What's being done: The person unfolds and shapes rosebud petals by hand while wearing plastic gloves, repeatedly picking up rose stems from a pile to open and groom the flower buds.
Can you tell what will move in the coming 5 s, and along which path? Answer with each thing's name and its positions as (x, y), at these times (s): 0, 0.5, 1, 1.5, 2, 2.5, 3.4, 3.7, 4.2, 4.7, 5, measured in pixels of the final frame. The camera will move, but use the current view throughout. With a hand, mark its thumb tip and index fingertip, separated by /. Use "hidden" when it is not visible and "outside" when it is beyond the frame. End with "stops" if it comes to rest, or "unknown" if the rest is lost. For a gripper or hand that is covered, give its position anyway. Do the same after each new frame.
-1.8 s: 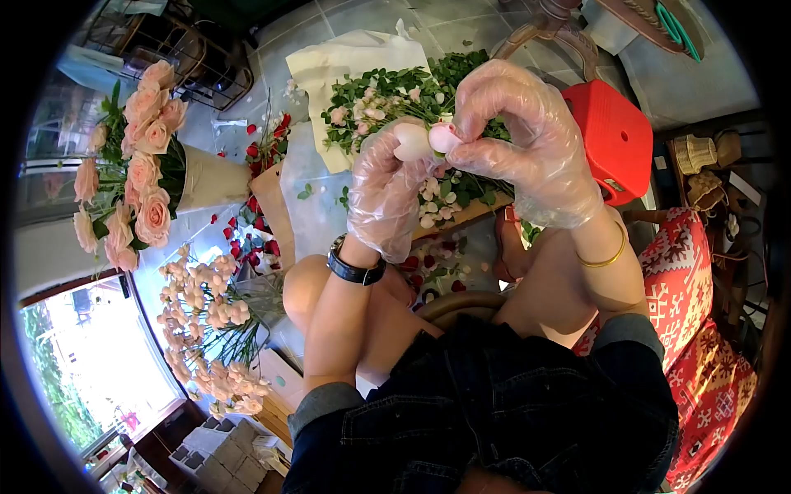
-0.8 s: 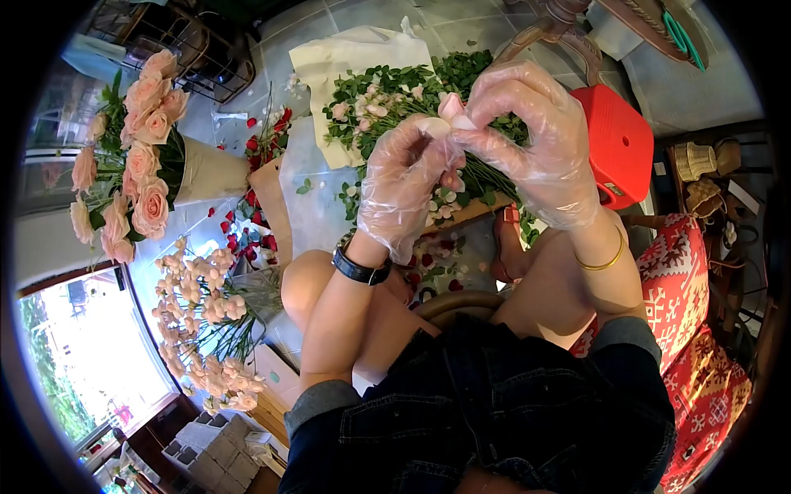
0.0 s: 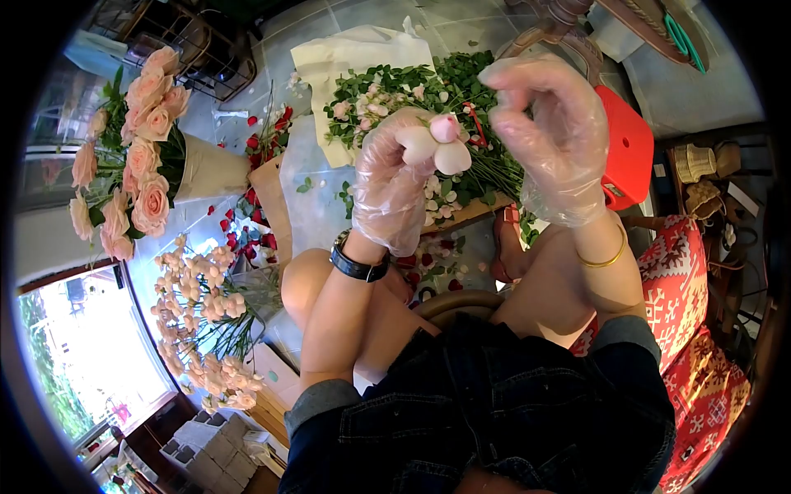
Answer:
pale pink rose stem with a single bloom: (439, 140) (449, 139) (460, 148) (457, 153) (468, 148) (463, 174) (447, 170) (431, 152) (437, 144) (455, 157) (458, 162)
left hand: (434, 150)/(439, 132) (448, 146)/(446, 129) (436, 151)/(454, 134) (440, 149)/(452, 143) (438, 155)/(450, 136) (454, 166)/(443, 149) (443, 173)/(442, 165) (444, 157)/(436, 147) (436, 158)/(431, 140) (453, 164)/(445, 157) (450, 172)/(450, 146)
right hand: (488, 134)/(492, 97) (471, 138)/(486, 126) (491, 125)/(487, 90) (486, 137)/(493, 90) (486, 134)/(479, 107) (481, 153)/(475, 152) (480, 129)/(468, 152) (479, 153)/(469, 118) (469, 162)/(490, 127) (484, 136)/(480, 114) (479, 154)/(473, 144)

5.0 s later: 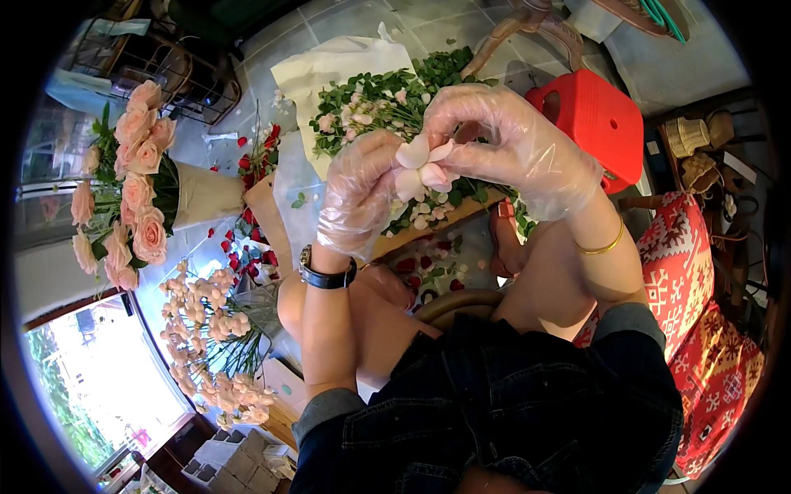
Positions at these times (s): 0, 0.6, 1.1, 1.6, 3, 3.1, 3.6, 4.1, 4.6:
pale pink rose stem with a single bloom: (424, 169) (420, 180) (422, 183) (421, 179) (394, 140) (396, 142) (401, 143) (393, 133) (399, 120)
left hand: (420, 179)/(415, 154) (416, 180)/(422, 161) (421, 191)/(432, 170) (426, 191)/(441, 164) (398, 151)/(402, 132) (407, 158)/(415, 130) (398, 161)/(414, 138) (390, 147)/(402, 125) (399, 138)/(414, 129)
right hand: (440, 161)/(435, 150) (426, 145)/(421, 156) (434, 165)/(426, 167) (452, 180)/(437, 158) (418, 156)/(428, 120) (415, 162)/(426, 128) (425, 154)/(429, 130) (418, 178)/(422, 145) (424, 133)/(432, 116)

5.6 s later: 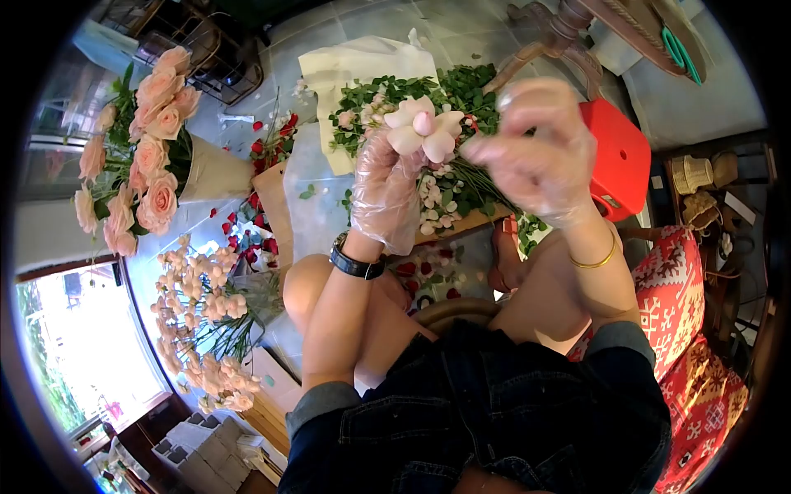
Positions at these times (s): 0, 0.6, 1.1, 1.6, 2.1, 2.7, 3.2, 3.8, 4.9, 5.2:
pale pink rose stem with a single bloom: (423, 128) (420, 161) (377, 160) (389, 176) (406, 169) (395, 156) (414, 55) (77, 330) hidden hidden
left hand: (419, 143)/(425, 118) (403, 179)/(409, 150) (353, 190)/(342, 159) (374, 176)/(380, 163) (387, 169)/(400, 158) (399, 170)/(401, 148) (332, 145)/(339, 102) (384, 121)/(380, 115) (273, 115)/(281, 106) (274, 109)/(281, 101)
right hand: (486, 154)/(484, 148) (420, 172)/(412, 162) (396, 153)/(380, 136) (409, 164)/(409, 164) (429, 167)/(433, 166) (457, 111)/(433, 120) (380, 135)/(376, 133) (161, 384)/(163, 367) (458, 173)/(457, 158) (468, 173)/(470, 170)

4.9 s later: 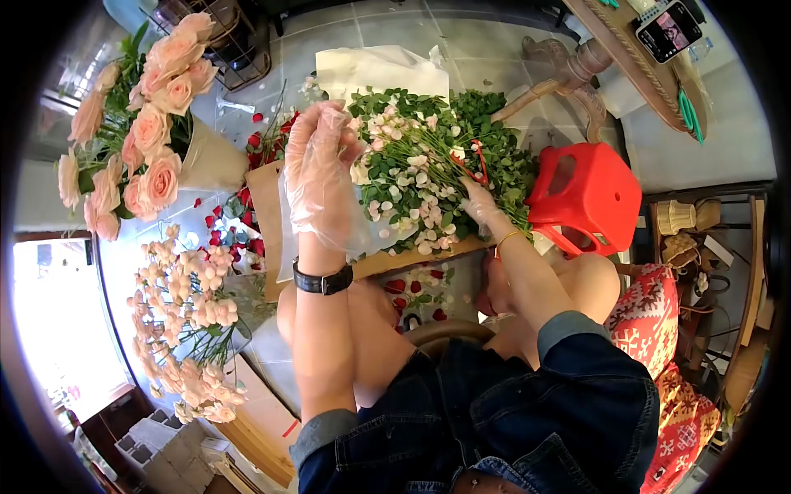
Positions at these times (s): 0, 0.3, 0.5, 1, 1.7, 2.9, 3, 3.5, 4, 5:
rose stem with two pink buds: hidden hidden hidden (355, 37) (363, 104) (356, 111) (363, 117) (472, 150) (482, 152) (462, 142)
left hand: (329, 111)/(335, 103) (330, 105)/(335, 97) (332, 108)/(336, 100) (282, 106)/(274, 99) (276, 108)/(330, 65) (369, 125)/(371, 103) (394, 130)/(384, 112) (495, 165)/(476, 149) (479, 164)/(470, 153) (484, 156)/(460, 137)
right hand: (462, 197)/(463, 182) (470, 198)/(472, 195) (458, 201)/(458, 201) (439, 167)/(437, 172) (435, 247)/(436, 255) (449, 163)/(434, 148) (482, 131)/(469, 116) (525, 152)/(522, 133) (507, 166)/(526, 140) (539, 153)/(547, 139)

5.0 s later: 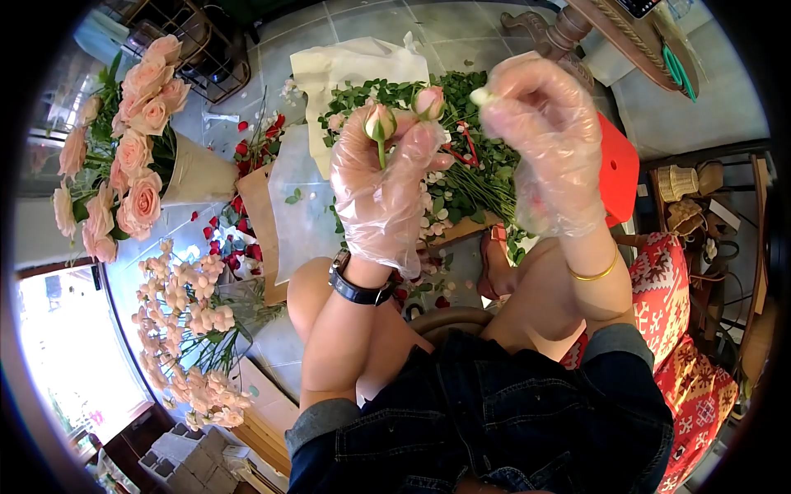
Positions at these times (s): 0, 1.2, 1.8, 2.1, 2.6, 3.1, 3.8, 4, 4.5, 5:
rose stem with two pink buds: (404, 117) (424, 132) (418, 132) (394, 139) (407, 125) (414, 127) (386, 160) (397, 163) (438, 123) (440, 102)
left hand: (428, 128)/(403, 113) (447, 143)/(438, 134) (440, 138)/(437, 144) (428, 143)/(422, 151) (431, 135)/(426, 141) (439, 131)/(430, 141) (428, 144)/(424, 150) (437, 163)/(447, 155) (468, 150)/(451, 112) (422, 125)/(435, 115)
right hand: (485, 114)/(492, 97) (462, 149)/(475, 120) (478, 142)/(480, 127) (510, 112)/(521, 95) (462, 138)/(479, 117) (460, 132)/(473, 112) (489, 111)/(486, 94) (483, 133)/(471, 114) (470, 139)/(473, 114) (476, 88)/(458, 49)

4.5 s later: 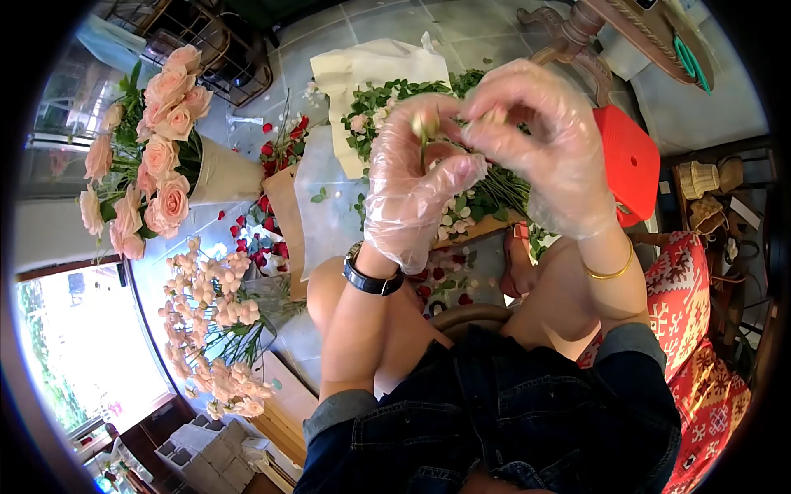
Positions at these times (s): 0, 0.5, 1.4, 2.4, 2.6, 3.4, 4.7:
rose stem with two pink buds: (445, 126) (446, 105) (154, 221) (251, 347) stops
bunch of pink rosebud stems: (488, 183) (488, 183) (488, 183) (488, 183) (488, 183) (438, 128) (386, 169)
left hand: (472, 151)/(456, 115) (427, 129)/(441, 118) (302, 115)/(311, 111) (256, 141)/(260, 125) (264, 137)/(271, 121) (272, 127)/(279, 116) (280, 120)/(288, 109)
right hand: (471, 140)/(474, 117) (478, 90)/(460, 53) (86, 419)/(61, 223) (420, 4)/(394, 35) (483, 118)/(484, 127) (491, 153)/(487, 141) (480, 144)/(480, 146)

